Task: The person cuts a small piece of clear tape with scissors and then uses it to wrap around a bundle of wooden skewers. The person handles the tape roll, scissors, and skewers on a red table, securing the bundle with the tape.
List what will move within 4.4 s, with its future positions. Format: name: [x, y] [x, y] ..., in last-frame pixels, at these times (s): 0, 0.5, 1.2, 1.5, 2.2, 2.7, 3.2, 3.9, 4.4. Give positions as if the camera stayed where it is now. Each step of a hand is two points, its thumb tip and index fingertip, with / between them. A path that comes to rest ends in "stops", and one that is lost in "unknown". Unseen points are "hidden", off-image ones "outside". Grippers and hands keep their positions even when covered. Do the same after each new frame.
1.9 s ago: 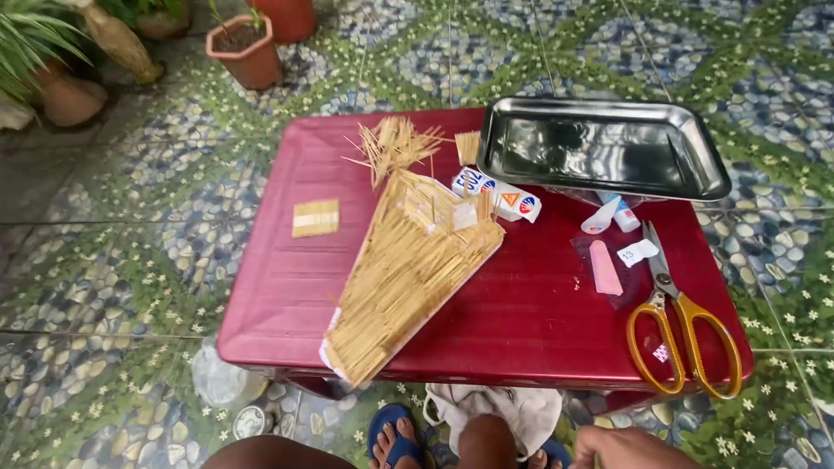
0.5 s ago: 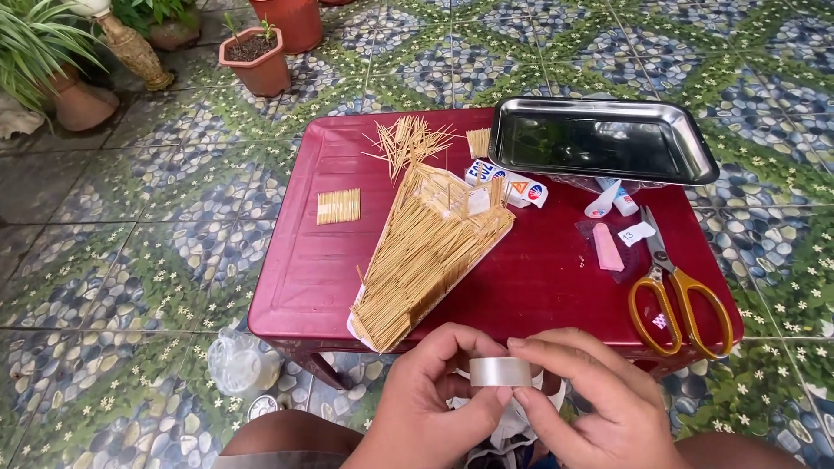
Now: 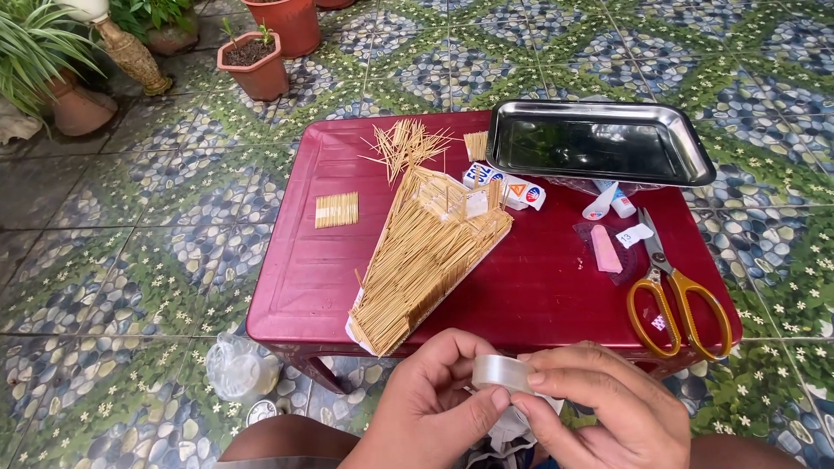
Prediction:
roll of clear tape: [504, 374] [499, 379] [489, 381] [491, 384] [500, 382] [496, 382] [494, 380] [497, 377] [490, 373]
left hand: [508, 393]/[497, 374] [498, 388]/[495, 367] [504, 388]/[487, 364] [510, 395]/[488, 354] [517, 397]/[497, 367] [518, 397]/[495, 371] [516, 397]/[504, 364] [514, 397]/[499, 364] [505, 395]/[485, 354]
right hand: [510, 387]/[532, 379] [506, 389]/[522, 362] [506, 395]/[517, 354] [514, 395]/[516, 362] [519, 401]/[511, 362] [513, 401]/[513, 354] [514, 400]/[513, 352] [508, 395]/[505, 368] [508, 400]/[505, 368]

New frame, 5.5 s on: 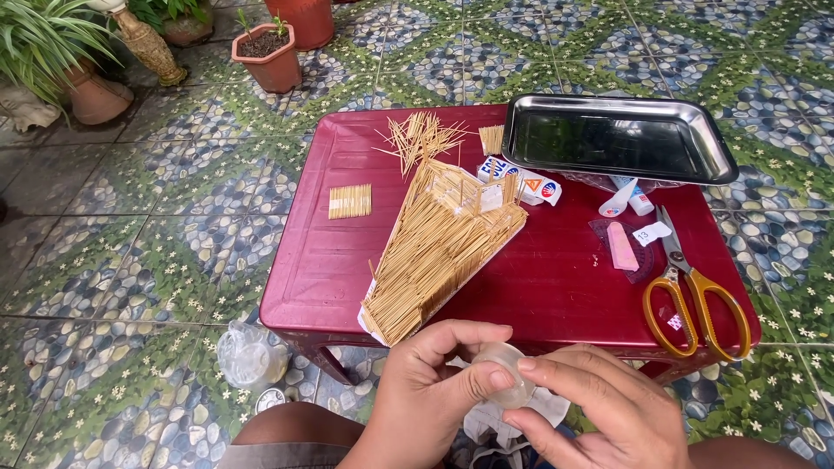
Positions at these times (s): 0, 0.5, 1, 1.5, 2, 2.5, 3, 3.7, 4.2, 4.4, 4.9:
roll of clear tape: [503, 374] [515, 395] [523, 377] [519, 374] [520, 390] [522, 388] [514, 394] [514, 400] stops
left hand: [509, 372]/[507, 336] [501, 358]/[535, 368] [510, 373]/[523, 373] [502, 376]/[516, 374] [532, 406]/[531, 395] [514, 388]/[521, 383] [504, 375]/[514, 381] [505, 377]/[513, 388] [506, 387]/[520, 394] stops
right hand: [502, 410]/[525, 359] [523, 399]/[518, 355] [525, 395]/[523, 356] [525, 394]/[545, 362] [527, 395]/[522, 380] [536, 402]/[537, 378] [518, 421]/[538, 407] [519, 419]/[535, 413] [520, 418]/[541, 411] [519, 417]/[541, 415] [522, 409]/[540, 409]

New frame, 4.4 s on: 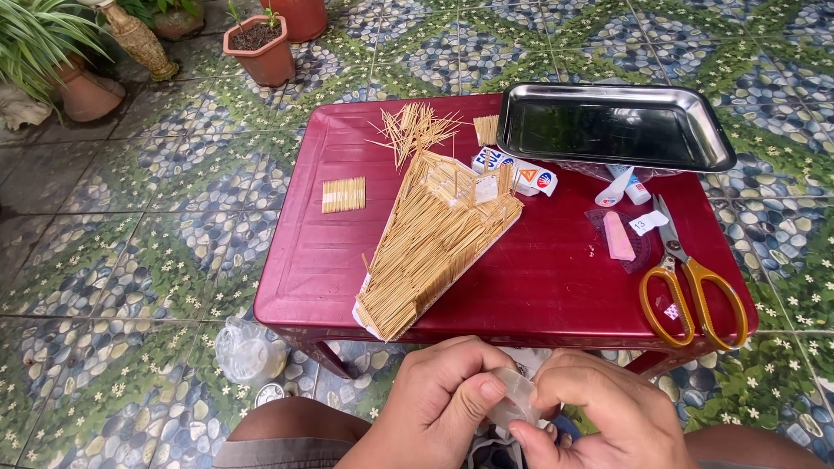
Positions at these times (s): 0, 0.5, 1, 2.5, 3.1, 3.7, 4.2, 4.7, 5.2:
left hand: [498, 379]/[513, 386] [497, 383]/[514, 387] [496, 381]/[513, 385] [501, 382]/[513, 384] [502, 384]/[517, 387] [497, 377]/[511, 382] [488, 365]/[504, 394] [498, 371]/[510, 396] [492, 364]/[507, 394]
right hand: [512, 412]/[535, 409] [515, 404]/[534, 403] [515, 409]/[542, 391] [518, 412]/[537, 388] [514, 410]/[544, 427] [516, 413]/[542, 418] [542, 400]/[538, 369] [543, 374]/[546, 391] [564, 371]/[553, 356]

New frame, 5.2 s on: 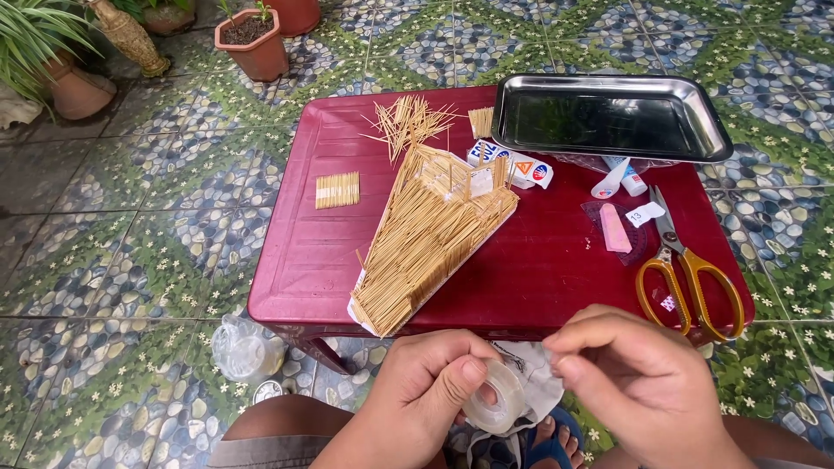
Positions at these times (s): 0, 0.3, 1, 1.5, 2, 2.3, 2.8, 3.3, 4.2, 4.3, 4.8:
roll of clear tape: [494, 396] [493, 400] [482, 392] [483, 391] [482, 387] [485, 393] [487, 395] [492, 389] [491, 375] [498, 379] [506, 378]
left hand: [486, 357]/[502, 386] [486, 361]/[501, 383] [475, 354]/[489, 371] [474, 351]/[487, 371] [472, 353]/[484, 367] [476, 355]/[488, 370] [485, 358]/[493, 372] [484, 346]/[485, 379] [477, 327]/[481, 383] [483, 339]/[498, 370] [525, 413]/[526, 341]
right hand: [560, 363]/[548, 347] [522, 396]/[523, 385] [512, 393]/[516, 391] [512, 396]/[516, 382] [507, 399]/[513, 401] [510, 400]/[514, 376] [517, 393]/[523, 392] [520, 386]/[533, 403] [518, 369]/[525, 378] [522, 369]/[528, 373] [530, 367]/[535, 368]

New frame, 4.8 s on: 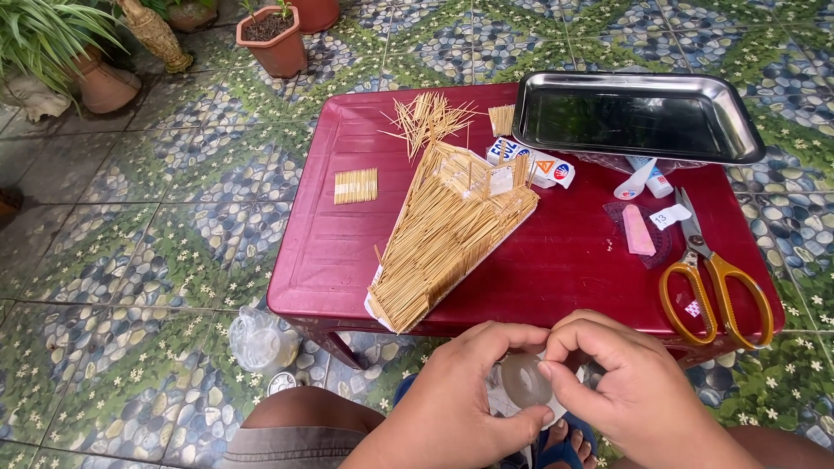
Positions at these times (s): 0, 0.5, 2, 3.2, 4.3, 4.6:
left hand: [545, 415]/[547, 342] [539, 411]/[542, 346] [527, 391]/[547, 365] [550, 406]/[557, 340] [549, 393]/[548, 320] [556, 399]/[542, 313]
right hand: [549, 369]/[555, 370] [547, 372]/[552, 363] [550, 353]/[558, 346] [559, 347]/[546, 332] [530, 378]/[521, 321] [529, 375]/[515, 330]

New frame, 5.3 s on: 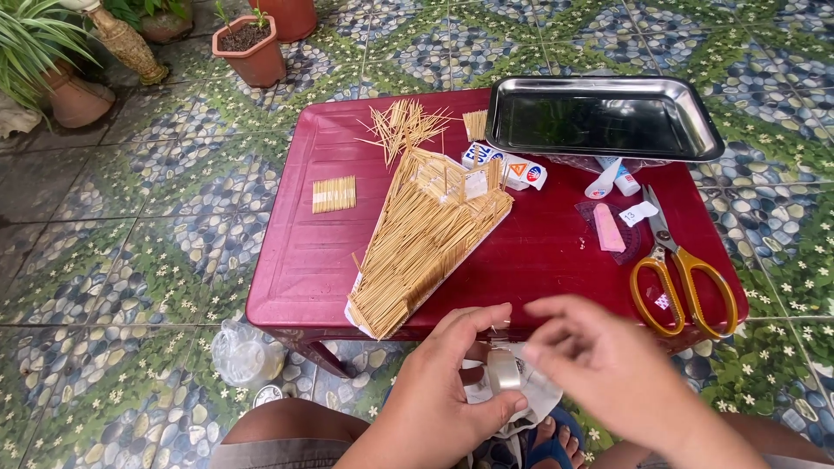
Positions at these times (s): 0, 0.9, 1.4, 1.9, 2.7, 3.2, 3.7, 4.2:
roll of clear tape: [504, 375] [506, 377] [502, 383] [499, 378] [503, 389] [507, 394] stops
scissors with yellow handles: [671, 262] [683, 265] [707, 295] [743, 339] [621, 392] [616, 395] [664, 388] [706, 267]
left hand: [521, 402]/[511, 309] [523, 404]/[518, 322] [519, 406]/[513, 315] [515, 401]/[510, 312] [516, 410]/[518, 320] [526, 418]/[525, 329] [524, 422]/[518, 309] [525, 420]/[515, 297]
right hand: [530, 363]/[522, 316] [667, 298]/[713, 288] [702, 327]/[741, 346] [754, 393]/[786, 391] [640, 436]/[629, 417] [644, 434]/[633, 427] [693, 435]/[690, 422] [701, 285]/[727, 300]

